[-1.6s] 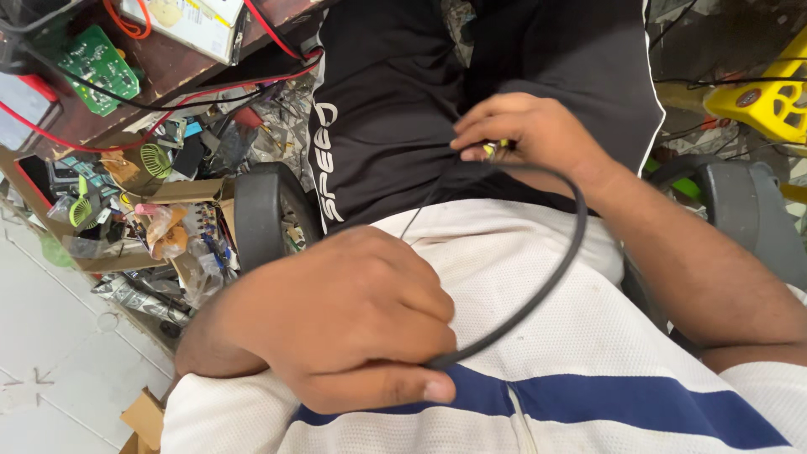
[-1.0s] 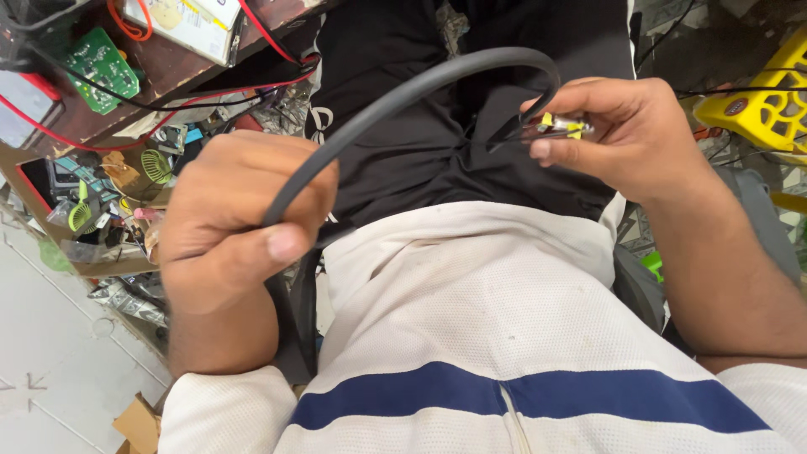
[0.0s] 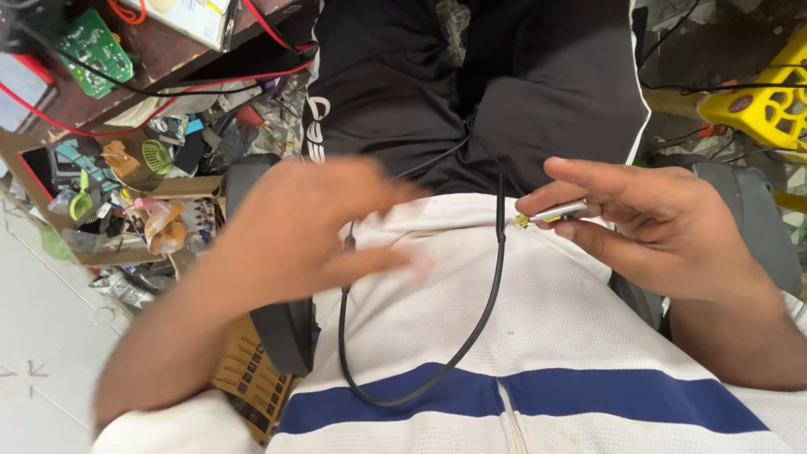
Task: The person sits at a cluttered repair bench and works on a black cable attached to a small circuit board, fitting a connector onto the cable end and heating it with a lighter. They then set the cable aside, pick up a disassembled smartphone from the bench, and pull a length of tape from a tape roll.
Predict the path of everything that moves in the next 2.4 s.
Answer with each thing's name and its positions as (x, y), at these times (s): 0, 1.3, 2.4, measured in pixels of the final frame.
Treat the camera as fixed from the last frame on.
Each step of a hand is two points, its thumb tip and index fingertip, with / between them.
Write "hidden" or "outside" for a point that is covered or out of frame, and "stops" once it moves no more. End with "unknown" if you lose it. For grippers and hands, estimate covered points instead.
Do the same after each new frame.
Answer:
black neckband earphone cable: (451, 363) (462, 348) (465, 351)
small silver battery with circuit board: (556, 212) (552, 175) (556, 176)
left hand: (411, 263)/(414, 198) (525, 196)/(503, 180) (526, 196)/(509, 182)
right hand: (572, 231)/(549, 165) (565, 189)/(579, 105) (570, 188)/(597, 103)

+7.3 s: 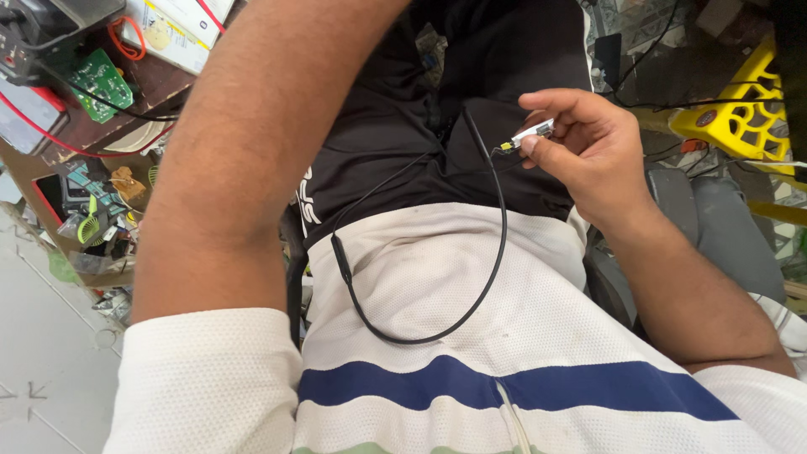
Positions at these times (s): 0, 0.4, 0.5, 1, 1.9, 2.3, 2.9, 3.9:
small off-white piece of tape: hidden (520, 19) (508, 73) (495, 160) (503, 138) (509, 134) hidden hidden
right hand: (523, 138)/(521, 98) (532, 141)/(532, 99) (534, 141)/(536, 101) (518, 153)/(523, 107) (526, 146)/(531, 99) (530, 142)/(536, 93) (522, 150)/(533, 103) (528, 152)/(551, 92)

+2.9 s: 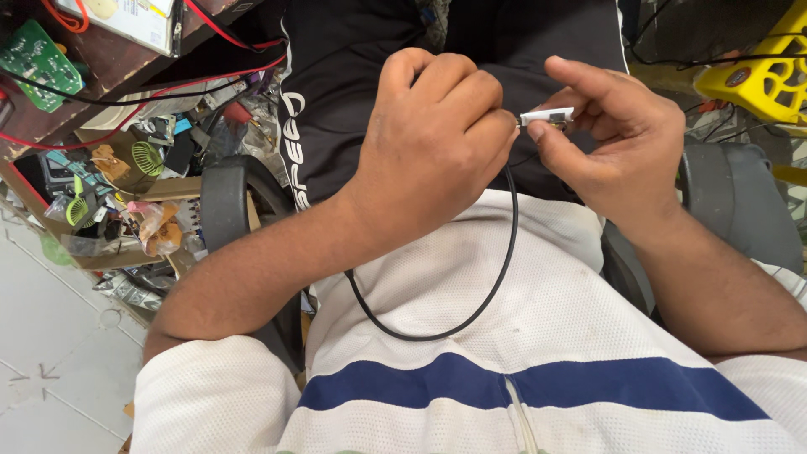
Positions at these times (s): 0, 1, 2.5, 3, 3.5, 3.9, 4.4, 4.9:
black neckband earphone cable: (472, 319) (475, 320) (478, 304) (469, 313) (419, 277) (399, 266) (389, 256) (360, 247)
small silver battery with circuit board: (546, 116) (553, 123) (579, 100) (572, 97) (569, 105) (555, 96) (537, 105) (569, 102)
strip of yellow tape: hidden hidden hidden hidden (598, 105) (570, 108) (538, 123) (598, 90)
left hand: (499, 122)/(486, 132) (512, 123)/(507, 121) (533, 118)/(524, 103) (520, 126)/(548, 76) (515, 112)/(554, 76) (500, 94)/(544, 61) (488, 79)/(531, 45) (506, 106)/(545, 71)
right hand: (537, 130)/(553, 75) (545, 133)/(576, 62) (572, 108)/(593, 81) (581, 100)/(603, 61) (575, 119)/(588, 87) (560, 126)/(581, 69) (545, 134)/(562, 81) (595, 108)/(582, 92)

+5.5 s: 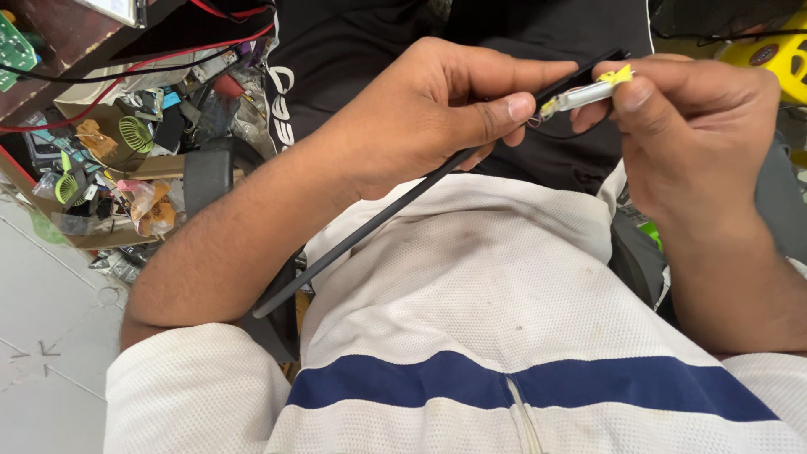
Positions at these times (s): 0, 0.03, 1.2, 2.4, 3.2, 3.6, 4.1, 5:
black neckband earphone cable: (353, 238) (353, 238) (366, 251) (362, 262) (367, 272) (367, 261) (348, 271) (334, 270)
small silver battery with circuit board: (581, 96) (579, 96) (558, 108) (565, 102) (576, 128) (572, 106) (550, 123) (550, 122)
strip of yellow tape: (617, 77) (613, 78) (566, 109) (590, 106) (660, 65) hidden hidden hidden
left hand: (533, 108)/(574, 74) (533, 108)/(575, 74) (543, 126)/(549, 105) (552, 117)/(551, 84) (557, 135)/(547, 113) (552, 123)/(539, 107) (544, 144)/(540, 104) (547, 139)/(539, 108)
right hand: (627, 89)/(611, 84) (622, 91)/(609, 86) (580, 107)/(605, 87) (600, 109)/(618, 99) (741, 39)/(734, 34) (638, 81)/(662, 59) (586, 131)/(598, 107) (582, 127)/(598, 97)

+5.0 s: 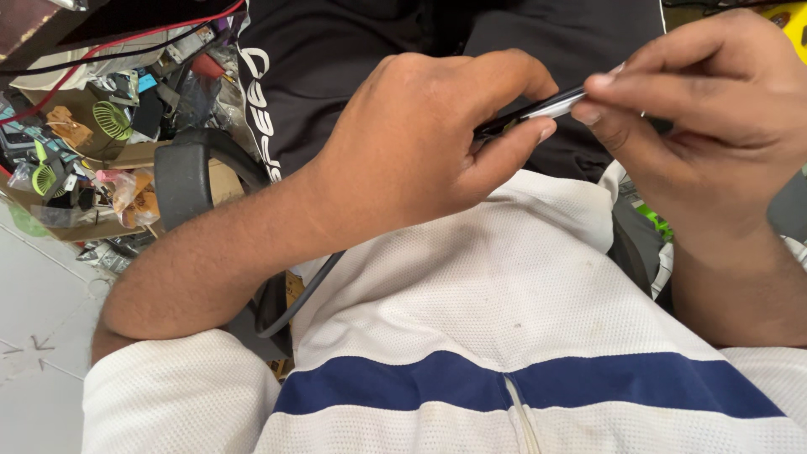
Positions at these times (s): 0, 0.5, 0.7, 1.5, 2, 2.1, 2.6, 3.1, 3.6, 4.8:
black neckband earphone cable: (322, 274) (296, 268) (297, 266) (297, 266) (294, 268) (295, 268) (290, 265) (310, 254) (310, 256) (295, 255)
small silver battery with circuit board: (555, 107) (554, 115) (551, 119) (548, 150) (538, 163) (538, 164) (536, 165) (542, 169) (550, 162) (556, 144)
left hand: (553, 128)/(544, 92) (540, 131)/(533, 102) (544, 133)/(536, 110) (531, 163)/(512, 158) (533, 173)/(510, 169) (537, 171)/(512, 169) (535, 171)/(503, 183) (537, 157)/(480, 190) (519, 190)/(527, 168) (524, 154)/(515, 149)
right hand: (589, 111)/(608, 78) (609, 112)/(647, 38) (603, 117)/(639, 47) (585, 146)/(582, 123) (563, 169)/(571, 141) (564, 167)/(573, 139) (557, 165)/(568, 145) (570, 160)/(582, 142) (582, 151)/(596, 133) (584, 138)/(602, 118)

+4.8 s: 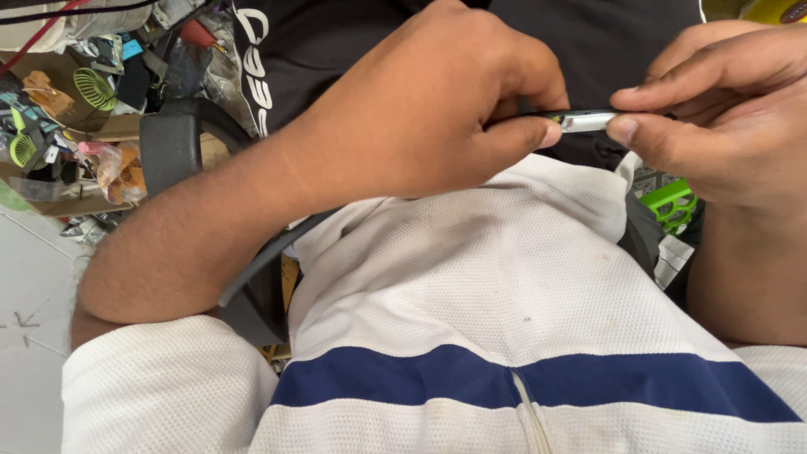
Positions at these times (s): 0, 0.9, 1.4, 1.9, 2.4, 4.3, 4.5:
black neckband earphone cable: (290, 236) (281, 238) (292, 228) (290, 237) (287, 259) (181, 178) (164, 179)
small silver battery with circuit board: (585, 122) (590, 121) (600, 114) (595, 114) (591, 116) (503, 34) (485, 70)
left hand: (555, 129)/(544, 123) (540, 132)/(553, 117) (553, 122)/(553, 116) (547, 118)/(552, 109) (554, 128)/(558, 114) (468, 53)/(461, 64) (449, 77)/(439, 83)
right hand: (611, 118)/(632, 96) (627, 111)/(643, 96) (637, 107)/(650, 92) (635, 107)/(646, 92) (624, 111)/(644, 96) unknown

